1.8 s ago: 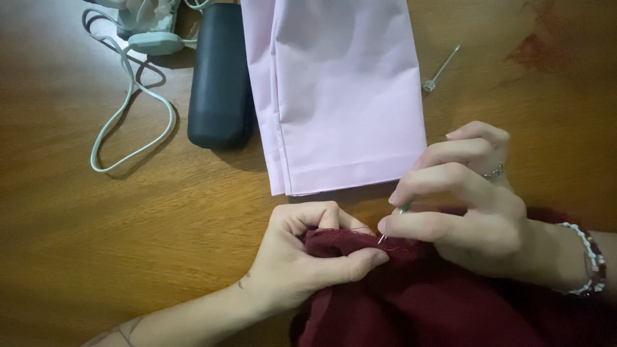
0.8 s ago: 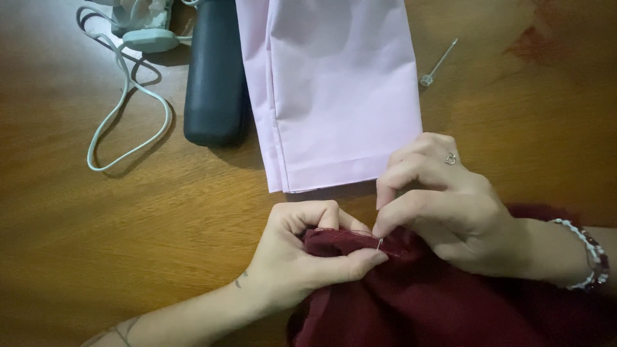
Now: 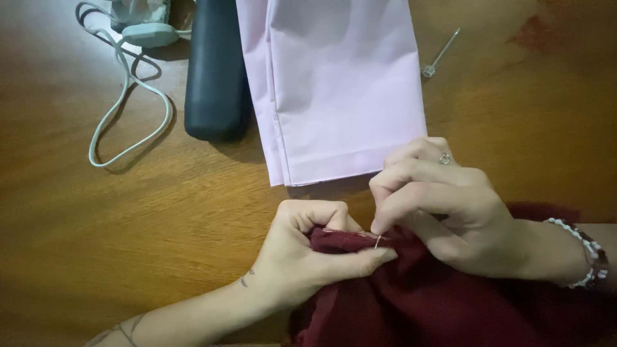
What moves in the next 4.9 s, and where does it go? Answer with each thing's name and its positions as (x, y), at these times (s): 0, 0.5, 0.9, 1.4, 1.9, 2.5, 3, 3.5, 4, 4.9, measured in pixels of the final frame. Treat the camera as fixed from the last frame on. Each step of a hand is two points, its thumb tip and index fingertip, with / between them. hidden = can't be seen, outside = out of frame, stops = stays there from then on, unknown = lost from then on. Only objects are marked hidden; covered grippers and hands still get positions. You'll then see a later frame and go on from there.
green-handled seam ripper: (380, 237) (375, 240) (385, 213) (397, 229) (387, 233) (387, 233) (386, 233) (388, 221) (388, 215) (377, 247)
left hand: (390, 258)/(323, 257) (392, 258)/(325, 255) (398, 269)/(330, 258) (392, 276)/(320, 251) (393, 273)/(319, 249) (391, 272)/(319, 253) (391, 272)/(320, 253) (390, 274)/(320, 252) (391, 271)/(317, 248) (394, 260)/(324, 245)
right hand: (392, 202)/(380, 235) (387, 204)/(376, 235) (393, 186)/(385, 207) (400, 215)/(383, 240) (390, 228)/(386, 239) (387, 214)/(384, 239) (390, 210)/(382, 241) (395, 228)/(374, 247) (387, 214)/(380, 247) (386, 201)/(379, 239)

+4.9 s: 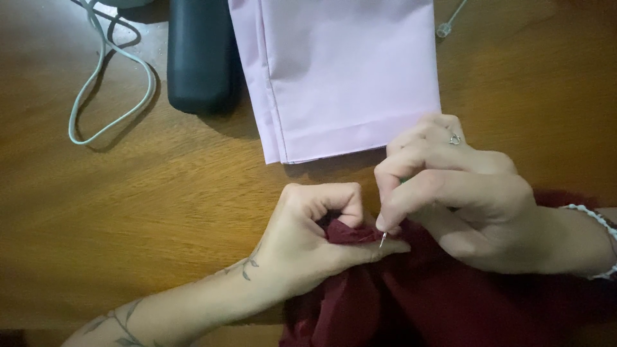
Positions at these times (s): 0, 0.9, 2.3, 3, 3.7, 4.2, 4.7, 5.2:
burgundy fabric: (429, 294) (433, 286) (424, 268) (424, 273) (427, 274) (424, 275) stops
green-handled seam ripper: (385, 236) hidden hidden (400, 203) (398, 202) (390, 215) (391, 220) (421, 181)
left hand: (403, 249)/(325, 233) (404, 254)/(325, 233) (377, 217)/(379, 207) (376, 221)/(383, 212) (379, 222)/(384, 213) (380, 228)/(386, 218) (383, 225)/(387, 217) (371, 213)/(373, 211)
right hand: (395, 184)/(387, 227) (434, 166)/(415, 162) (465, 146)/(413, 158) (425, 185)/(396, 186) (418, 172)/(395, 188) (407, 180)/(396, 205) (411, 195)/(402, 198) (422, 210)/(392, 192)

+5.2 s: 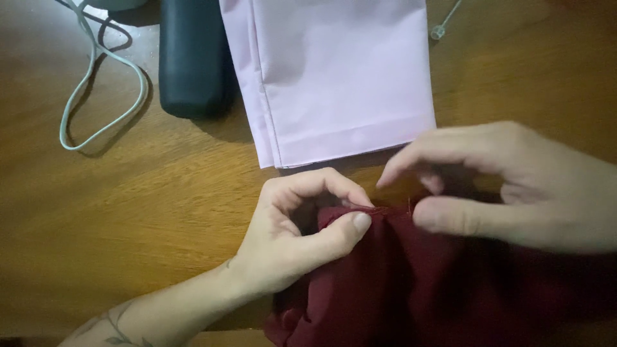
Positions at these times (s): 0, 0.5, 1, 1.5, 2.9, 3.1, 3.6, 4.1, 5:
burgundy fabric: (415, 280) (417, 277) (419, 274) (421, 278) (463, 292) (459, 294) (409, 295) (422, 214) (390, 179)
green-handled seam ripper: (415, 186) (442, 150) hidden hidden hidden hidden hidden hidden (549, 178)
left hand: (366, 218)/(368, 216) (387, 248)/(380, 211) (380, 229)/(386, 219) (381, 228)/(385, 219) (376, 211)/(365, 230) (367, 206)/(361, 223) (317, 203)/(320, 219) (442, 254)/(440, 238) unknown
right hand: (418, 214)/(388, 195) (410, 186)/(412, 202) (417, 167)/(419, 178) (415, 219)/(417, 213) unknown

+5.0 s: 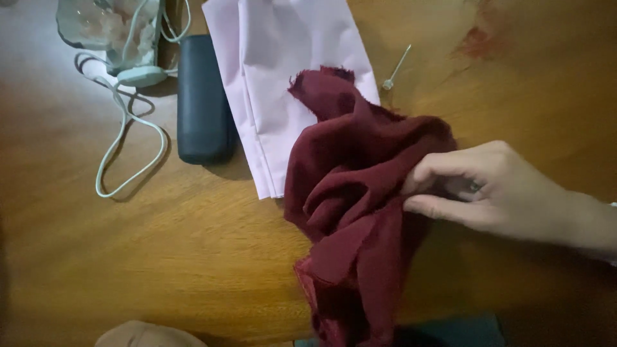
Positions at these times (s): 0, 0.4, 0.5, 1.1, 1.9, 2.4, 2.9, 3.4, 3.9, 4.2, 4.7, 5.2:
burgundy fabric: (362, 198) (367, 193) (369, 192) (363, 195) (382, 190) (381, 177) (386, 176) (380, 170) (373, 166) stops
green-handled seam ripper: (474, 186) (476, 186) (477, 185) (474, 184) (524, 189) (494, 207) (505, 185) (491, 187) (448, 208) (424, 219) (422, 222) (429, 229)
right hand: (409, 212)/(414, 203) (414, 210)/(413, 201) (414, 211)/(413, 203) (414, 201)/(403, 188) (462, 182)/(461, 199) (442, 203)/(439, 198) (451, 176)/(443, 171) (456, 201)/(440, 198) (453, 203)/(422, 191) (414, 234)/(420, 217) (419, 238)/(419, 217) (427, 249)/(416, 210)

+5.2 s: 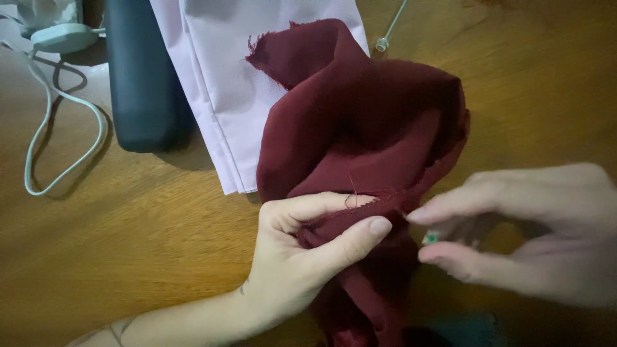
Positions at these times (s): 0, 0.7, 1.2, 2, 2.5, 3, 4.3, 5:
green-handled seam ripper: (429, 237) (418, 233) (420, 234) (422, 244) (417, 240) (419, 235) (417, 244) (417, 240)
right hand: (426, 260)/(413, 214) (409, 254)/(403, 216) (418, 261)/(407, 220) (416, 268)/(402, 222) (411, 264)/(401, 223) (429, 254)/(403, 222) (410, 267)/(409, 241) (410, 263)/(408, 235)

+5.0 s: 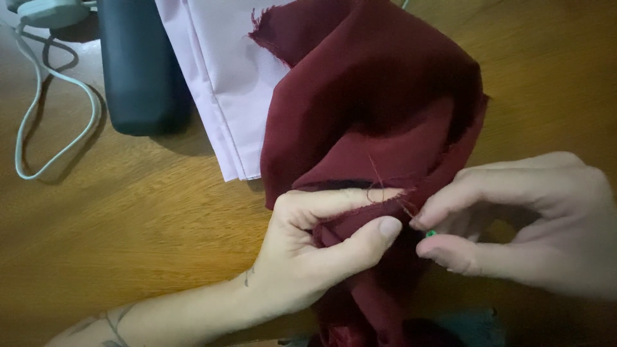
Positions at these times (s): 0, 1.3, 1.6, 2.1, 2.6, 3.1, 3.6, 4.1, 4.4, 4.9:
green-handled seam ripper: (429, 233) (428, 233) (424, 229) (425, 262) hidden hidden hidden hidden hidden (426, 210)
left hand: (392, 225)/(409, 194) (384, 213)/(410, 197) (400, 235)/(413, 199) (398, 245)/(399, 210) (380, 208)/(383, 191) (391, 211)/(392, 195) (403, 224)/(401, 204) (396, 221)/(390, 213) (392, 217)/(396, 198) (394, 221)/(404, 193)
right hand: (421, 257)/(419, 228) (420, 259)/(419, 231) (432, 254)/(427, 236) (423, 286)/(412, 259) (435, 325)/(437, 333) (468, 196)/(459, 216) (430, 226)/(429, 222) (467, 187)/(444, 179) (490, 190)/(435, 174) (426, 231)/(427, 201)

